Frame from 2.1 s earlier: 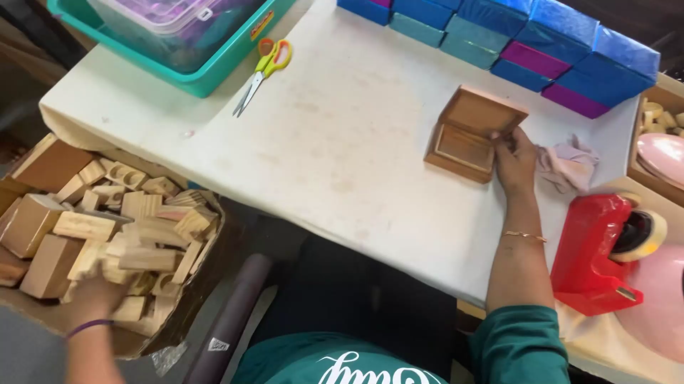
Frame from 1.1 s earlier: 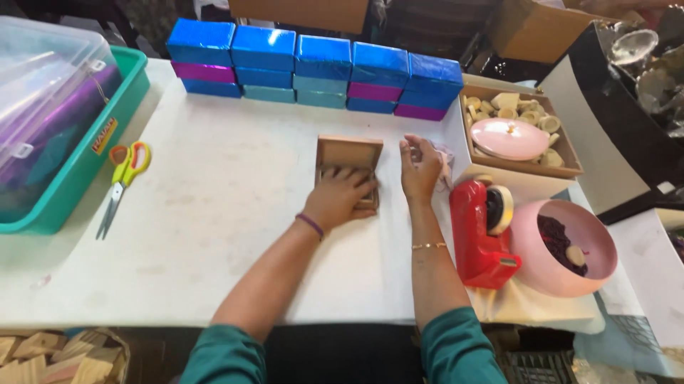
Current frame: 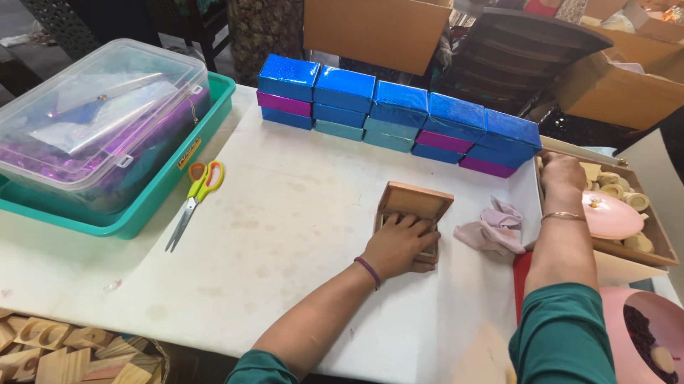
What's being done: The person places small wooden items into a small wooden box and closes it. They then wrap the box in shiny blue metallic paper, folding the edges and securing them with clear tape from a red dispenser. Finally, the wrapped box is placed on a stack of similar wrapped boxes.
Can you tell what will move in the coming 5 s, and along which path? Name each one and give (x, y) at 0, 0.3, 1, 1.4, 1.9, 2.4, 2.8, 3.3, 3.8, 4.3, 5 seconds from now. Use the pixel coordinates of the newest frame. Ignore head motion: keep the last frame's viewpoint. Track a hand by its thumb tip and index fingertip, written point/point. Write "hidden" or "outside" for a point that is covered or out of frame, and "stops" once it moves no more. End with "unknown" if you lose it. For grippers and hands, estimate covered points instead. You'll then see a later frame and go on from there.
small hinged wooden box: (411, 219) (413, 222) (413, 229) (413, 229) (413, 229) (413, 229) (413, 229) (413, 229) (413, 229) (410, 239) (405, 240)
small round wooden piece: hidden (561, 149) (405, 210) (405, 207) (396, 201) (394, 216) (397, 230) (394, 237) (394, 238) (390, 238) hidden
small round wooden piece: hidden hidden hidden hidden hidden (461, 249) (415, 232) (412, 238) (413, 242) (415, 243) hidden
left hand: (430, 270)/(436, 237) (431, 271)/(438, 236) (411, 212)/(418, 214) (408, 208)/(410, 197) (398, 203)/(402, 199) (401, 218)/(392, 211) (399, 226)/(394, 221) (387, 235)/(390, 230) (390, 236)/(386, 230) (371, 177)/(380, 186) (391, 246)/(386, 196)
right hand: (548, 161)/(543, 158) (559, 141)/(564, 149) (411, 223)/(412, 210) (413, 225)/(425, 213) (413, 221)/(420, 216) (445, 228)/(447, 225) (413, 237)/(418, 229) (421, 247)/(415, 240) (419, 246)/(414, 240) (479, 203)/(453, 194) (442, 223)/(479, 192)

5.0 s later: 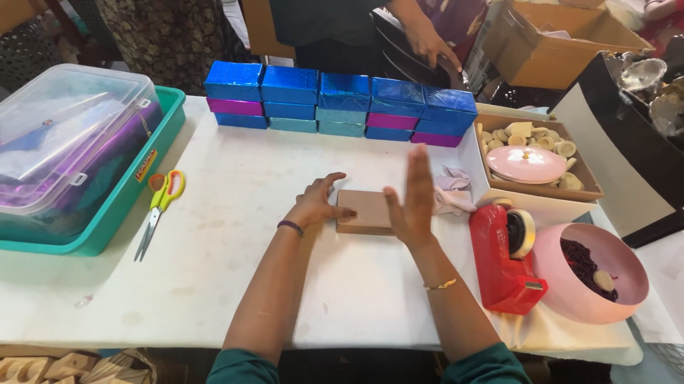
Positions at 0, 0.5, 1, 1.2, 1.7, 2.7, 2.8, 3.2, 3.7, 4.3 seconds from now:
small hinged wooden box: (364, 211) (355, 211) (353, 212) (352, 213) (352, 213) (351, 211) (350, 212) (354, 212) (372, 199) (396, 194)
clear plastic container lid: (62, 130) (62, 130) (41, 131) (40, 135) outside outside outside (49, 137) stops
blue metallic wrapping sheet: hidden hidden hidden hidden (52, 131) (63, 107) (67, 110) (126, 139) (240, 199) (268, 216)
left hand: (354, 220)/(343, 176) (264, 183)/(249, 160) (78, 196)/(50, 183) (82, 186)/(61, 182) outside (3, 129)/outside outside (151, 149)/(153, 148) (308, 217)/(311, 212) (275, 198)/(262, 185)
right hand: (387, 185)/(413, 151) (355, 207)/(357, 184) (354, 209)/(358, 188) (353, 209)/(358, 188) (354, 210)/(359, 189) (353, 209)/(357, 188) (352, 209)/(356, 188) (351, 223)/(358, 188) (360, 226)/(378, 178) (328, 234)/(331, 204)

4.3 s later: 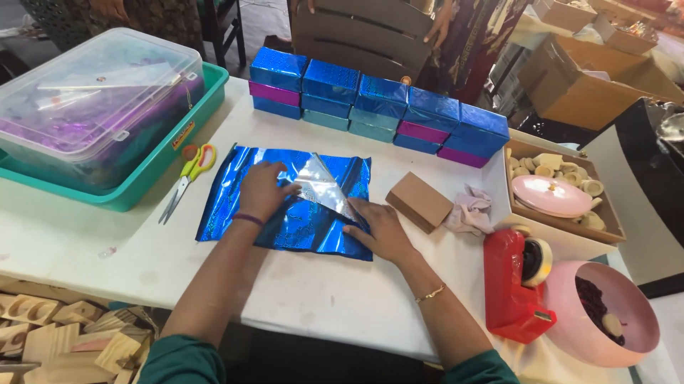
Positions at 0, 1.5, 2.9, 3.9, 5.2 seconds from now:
blue metallic wrapping sheet: (289, 201) (288, 194) (287, 193) (318, 107) (470, 176)
blue metallic wrapping sheet: hidden hidden hidden (289, 202) (299, 187)
left hand: (298, 184)/(286, 170) (300, 173)/(289, 165) (326, 209)/(332, 203) (326, 117)/(323, 104) (294, 230)/(304, 202)
right hand: (345, 228)/(351, 200) (350, 209)/(354, 192) (360, 209)/(363, 196) (352, 214)/(353, 206) (414, 187)/(430, 178)

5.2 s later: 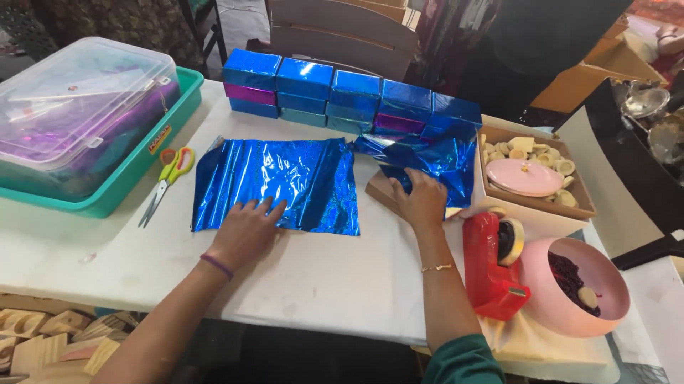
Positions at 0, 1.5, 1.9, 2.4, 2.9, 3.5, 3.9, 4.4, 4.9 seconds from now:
blue metallic wrapping sheet: (424, 160) (400, 155) stops
blue metallic wrapping sheet: (278, 186) (321, 215) (325, 199) (332, 217) (319, 203) (323, 200) (317, 196) (301, 198) (221, 178)
left hand: (275, 228)/(284, 200) (280, 192)/(284, 188) (281, 196)/(283, 171) (270, 182)/(277, 191) (281, 191)/(282, 185) (273, 190)/(259, 164) (267, 178)/(258, 148) (254, 182)/(252, 178) (124, 182)/(118, 185)
right hand: (391, 180)/(406, 170) (362, 199)/(362, 194) (369, 199)/(367, 194) (383, 194)/(384, 195) (372, 189)/(378, 166) (375, 187)/(379, 159) (370, 193)/(368, 181) (350, 197)/(355, 170) (272, 173)/(278, 157)

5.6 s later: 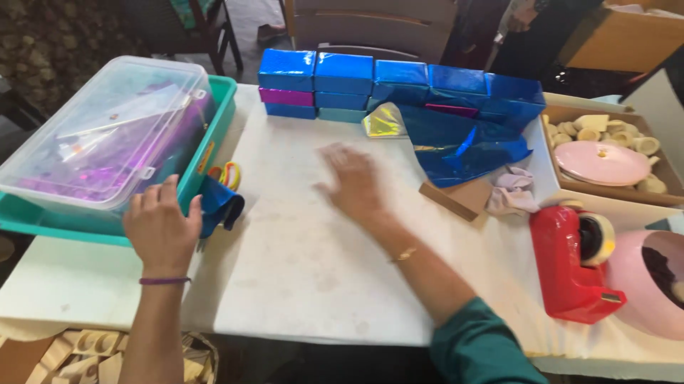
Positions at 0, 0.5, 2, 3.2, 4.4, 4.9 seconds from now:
small hinged wooden box: (457, 196) (457, 196) (479, 166) (419, 191) (442, 199) (442, 199)
blue metallic wrapping sheet: (454, 144) (410, 137) (370, 202) (410, 209) (412, 183) (412, 180)
left hand: (196, 197)/(174, 177) (388, 172)/(378, 165) (426, 210)/(423, 181) (382, 166)/(394, 159) (401, 226)/(404, 223) (411, 187)/(405, 182)
right hand: (316, 186)/(322, 149) (413, 189)/(416, 192) (462, 198)/(485, 159) (417, 215)/(418, 181) (442, 225)/(440, 173) (453, 242)/(449, 202)

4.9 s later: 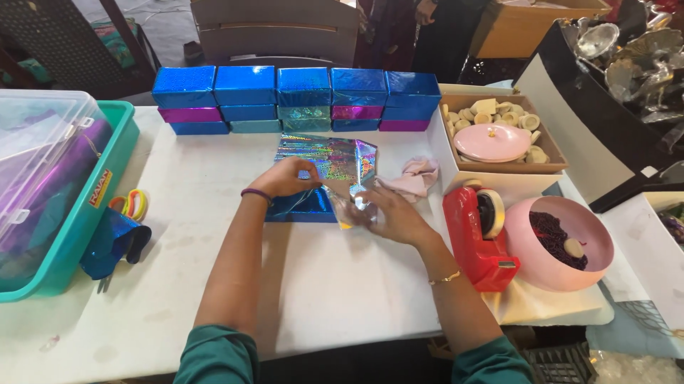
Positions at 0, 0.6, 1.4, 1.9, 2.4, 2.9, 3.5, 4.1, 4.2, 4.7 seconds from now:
small hinged wooden box: (336, 193) (329, 208) (328, 183) (328, 183) (328, 183) (328, 183) (328, 183) hidden hidden hidden
blue metallic wrapping sheet: (321, 179) (315, 200) (318, 192) (314, 190) (319, 189) (325, 190) stops
left hand: (321, 186)/(315, 182) (318, 230)/(310, 201) (288, 198)/(289, 197) (288, 197)/(290, 195) (298, 193)/(295, 188) (316, 190)/(303, 178) (315, 191)/(312, 190) (291, 185)/(290, 181) (299, 179)/(294, 178) (314, 186)/(307, 190)
right hand: (367, 234)/(358, 195) (381, 199)/(380, 198) (383, 186)/(384, 181) (329, 202)/(333, 174) (336, 192)/(337, 183) (340, 190)/(338, 187) (344, 189)/(343, 187) stops

